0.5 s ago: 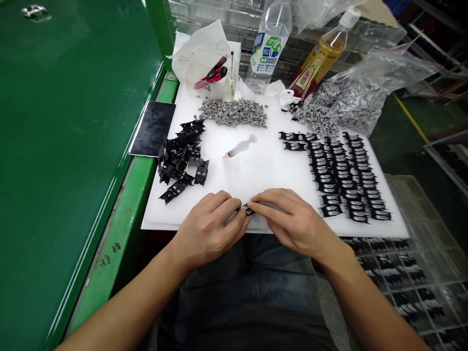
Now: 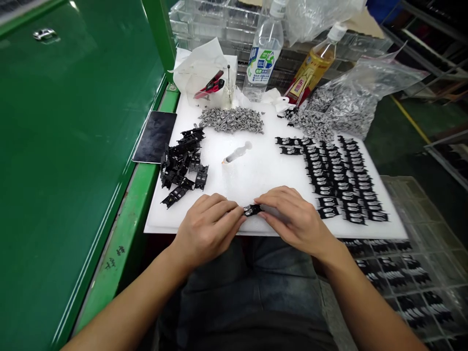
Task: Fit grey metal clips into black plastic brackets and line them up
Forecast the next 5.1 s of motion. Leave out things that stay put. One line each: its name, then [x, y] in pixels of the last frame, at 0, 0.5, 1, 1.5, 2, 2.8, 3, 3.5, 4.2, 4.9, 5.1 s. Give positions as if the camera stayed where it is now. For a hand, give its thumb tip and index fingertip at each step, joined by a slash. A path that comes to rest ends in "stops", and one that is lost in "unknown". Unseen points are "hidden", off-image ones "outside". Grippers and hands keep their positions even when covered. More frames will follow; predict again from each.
black plastic bracket with grey clips: [252, 210] [253, 209] [291, 158] stops
black plastic bracket: [201, 176] [201, 176] [201, 176] [201, 176] [234, 209] [234, 214] [235, 211] [239, 212] [246, 217] stops
clear syringe with orange tip: [237, 153] [237, 153] [237, 153] [237, 153] [237, 153] [304, 203] [317, 213] [367, 218] [286, 196] [288, 205] [288, 206]
left hand: [242, 219]/[246, 214] [240, 216]/[244, 214] [241, 218]/[244, 211] [251, 243]/[236, 247] [241, 232]/[223, 246] [248, 225]/[227, 201] [239, 217]/[223, 213] [248, 221]/[223, 210] [247, 233]/[243, 206] stops
right hand: [263, 215]/[254, 201] [261, 214]/[256, 203] [307, 159]/[301, 154] [223, 192]/[215, 175] [249, 217]/[236, 210] [293, 205]/[298, 210] [300, 214]/[304, 219] [338, 212]/[337, 208] [307, 174]/[291, 197] [324, 177]/[293, 214] [311, 181]/[295, 215]

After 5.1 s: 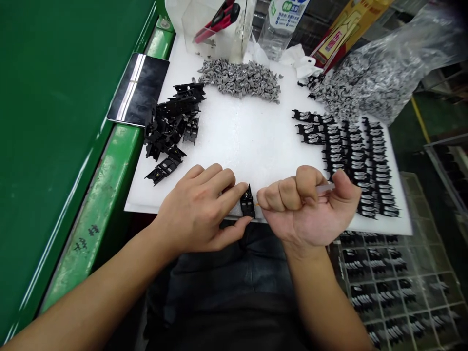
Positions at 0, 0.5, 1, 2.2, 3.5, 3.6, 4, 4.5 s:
clear syringe with orange tip: [303, 192] [305, 193] [306, 193] [310, 200] [305, 203] [304, 200] [300, 200] [299, 201]
right hand: [352, 160]/[315, 203] [352, 163]/[317, 203] [353, 169]/[320, 205] [371, 179]/[324, 214] [351, 183]/[315, 219] [363, 178]/[318, 214] [341, 174]/[313, 211] [338, 177]/[311, 211]

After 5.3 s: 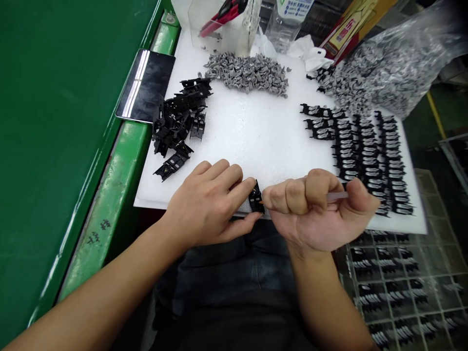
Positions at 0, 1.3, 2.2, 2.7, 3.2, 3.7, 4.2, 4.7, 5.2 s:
clear syringe with orange tip: [311, 198] [313, 199] [328, 193] [232, 116] stops
small grey metal clip: hidden hidden hidden hidden hidden [263, 155] [254, 173] stops
small grey metal clip: hidden hidden hidden hidden hidden [265, 156] [273, 168] [273, 170] [260, 197]
left hand: [259, 214]/[250, 187] [260, 214]/[251, 185] [259, 214]/[250, 186] [253, 217]/[245, 192] [250, 219]/[243, 193] [251, 218]/[244, 192] [254, 217]/[249, 187] [256, 214]/[251, 185] [257, 213]/[252, 184]
right hand: [356, 177]/[329, 210] [368, 182]/[328, 214] [429, 161]/[350, 203] outside/[249, 11] [215, 72]/[212, 81] [273, 158]/[267, 163] [288, 172]/[271, 171] [279, 169]/[274, 172] [268, 196]/[265, 199]

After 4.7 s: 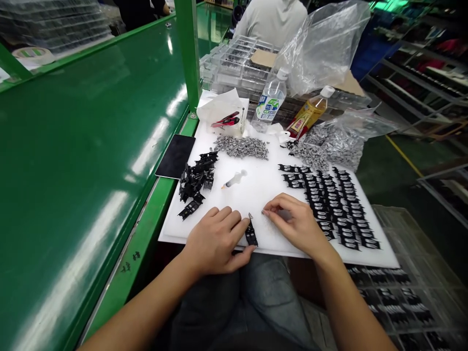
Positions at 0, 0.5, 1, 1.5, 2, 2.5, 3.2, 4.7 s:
small grey metal clip: [263, 213] [255, 234] [254, 234] hidden hidden hidden hidden hidden
small grey metal clip: hidden hidden hidden hidden hidden hidden [295, 166] [255, 210]
right hand: [267, 212]/[265, 214] [261, 233]/[258, 235] [260, 233]/[261, 239] [295, 184]/[298, 188] [294, 152]/[298, 152] [279, 193]/[272, 194] [296, 169]/[290, 168] [260, 211]/[252, 208]

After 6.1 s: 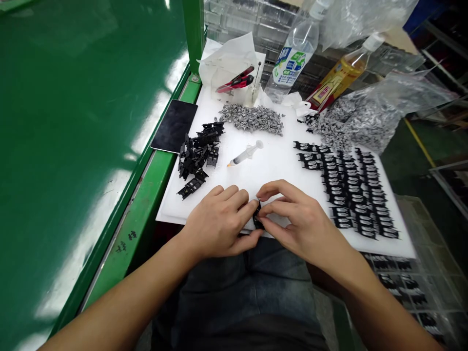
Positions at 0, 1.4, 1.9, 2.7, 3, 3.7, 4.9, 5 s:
black plastic bracket: [257, 216] [262, 211] [263, 212] [260, 212] [259, 213] [260, 213] [266, 208] [267, 208]
small grey metal clip: hidden [275, 205] [275, 157] stops
left hand: [261, 231]/[255, 207] [254, 222]/[254, 216] [255, 221]/[260, 218] [255, 222]/[260, 218] [255, 221]/[259, 217] [258, 221]/[260, 218] [252, 218]/[261, 212] [252, 218]/[261, 213]
right hand: [265, 215]/[260, 222] [285, 209]/[275, 202] [278, 218]/[269, 210] [278, 220]/[263, 211] [277, 220]/[261, 211] [279, 219]/[259, 212] [277, 211]/[273, 199] [275, 212]/[270, 197]

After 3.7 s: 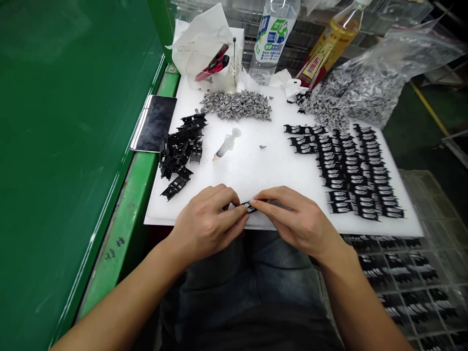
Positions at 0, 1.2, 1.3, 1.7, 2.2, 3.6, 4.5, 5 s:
black plastic bracket: [249, 208] [254, 202] [255, 202] [264, 201] [305, 155] stops
black plastic bracket: [175, 185] [175, 185] [175, 185] [175, 185] [175, 185] [184, 202] [239, 197] [245, 208]
clear syringe with orange tip: [227, 144] [227, 144] [227, 144] [227, 144] [227, 144] [227, 144] [302, 194] [295, 195]
small grey metal clip: [249, 208] [250, 202] [251, 202] [264, 201] [305, 155] stops
left hand: [246, 216]/[249, 213] [241, 214]/[248, 207] [240, 214]/[247, 207] [240, 219]/[249, 209] [239, 216]/[248, 212] [259, 257]/[244, 272] [244, 210]/[227, 189] [249, 221]/[238, 196]
right hand: [269, 211]/[247, 206] [266, 203]/[260, 191] [264, 204]/[256, 189] [276, 206]/[268, 194] [318, 160]/[315, 145] [198, 197]/[200, 204] [304, 195]/[304, 194] unknown

